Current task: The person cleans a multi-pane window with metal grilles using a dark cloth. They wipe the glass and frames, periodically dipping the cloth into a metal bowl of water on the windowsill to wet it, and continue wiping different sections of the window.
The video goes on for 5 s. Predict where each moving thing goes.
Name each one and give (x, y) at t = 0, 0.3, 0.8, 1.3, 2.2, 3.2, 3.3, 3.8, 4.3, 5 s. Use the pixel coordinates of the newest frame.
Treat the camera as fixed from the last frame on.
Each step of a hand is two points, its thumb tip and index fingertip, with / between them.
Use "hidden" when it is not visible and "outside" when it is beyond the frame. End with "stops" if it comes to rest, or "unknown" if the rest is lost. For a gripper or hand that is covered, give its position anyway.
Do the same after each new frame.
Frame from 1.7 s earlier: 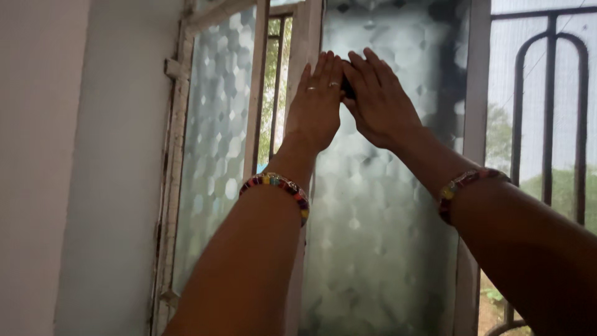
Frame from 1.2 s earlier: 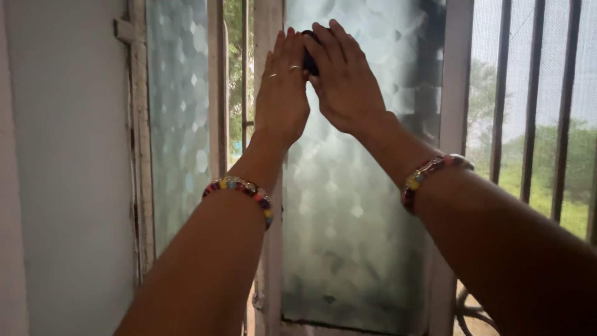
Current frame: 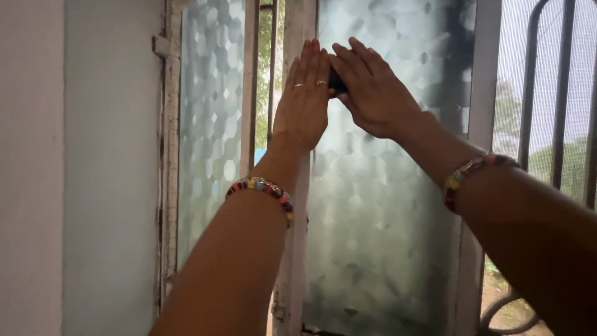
dark cloth: (336, 77) (334, 98) (333, 185) (366, 101) (392, 176) (429, 72) (429, 72) (427, 146) (403, 159) (343, 98)
left hand: (328, 88)/(322, 51) (323, 113)/(324, 75) (326, 206)/(320, 170) (348, 117)/(350, 75) (381, 194)/(382, 153) (408, 89)/(421, 44) (416, 87)/(422, 42) (411, 160)/(422, 120) (378, 169)/(396, 131) (329, 114)/(337, 76)
right hand: (340, 98)/(332, 55) (332, 120)/(333, 79) (336, 208)/(329, 171) (369, 119)/(360, 76) (395, 202)/(397, 161) (430, 97)/(435, 50) (429, 96)/(435, 49) (424, 170)/(435, 126) (406, 183)/(410, 136) (342, 122)/(349, 80)

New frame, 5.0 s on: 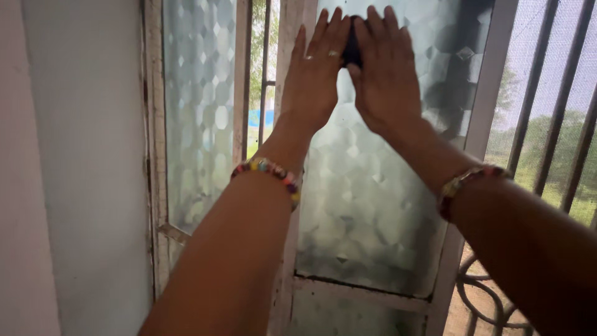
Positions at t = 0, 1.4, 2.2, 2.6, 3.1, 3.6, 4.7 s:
dark cloth: (352, 43) (346, 84) (324, 213) (340, 199) (433, 77) (436, 86) (395, 256)
left hand: (335, 61)/(346, 17) (338, 108)/(335, 63) (321, 233)/(312, 198) (337, 218)/(325, 183) (416, 96)/(425, 45) (417, 108)/(431, 62) (360, 259)/(398, 235)
right hand: (349, 71)/(360, 21) (347, 109)/(349, 64) (332, 235)/(325, 200) (351, 219)/(337, 184) (431, 103)/(439, 51) (430, 112)/(451, 64) (375, 272)/(408, 251)

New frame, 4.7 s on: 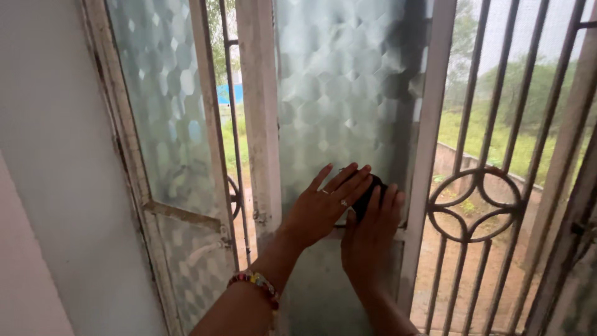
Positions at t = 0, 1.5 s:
dark cloth: (368, 194) (312, 211)
left hand: (338, 203)/(368, 175) (302, 237)/(297, 208)
right hand: (351, 212)/(378, 188) (334, 232)/(307, 208)

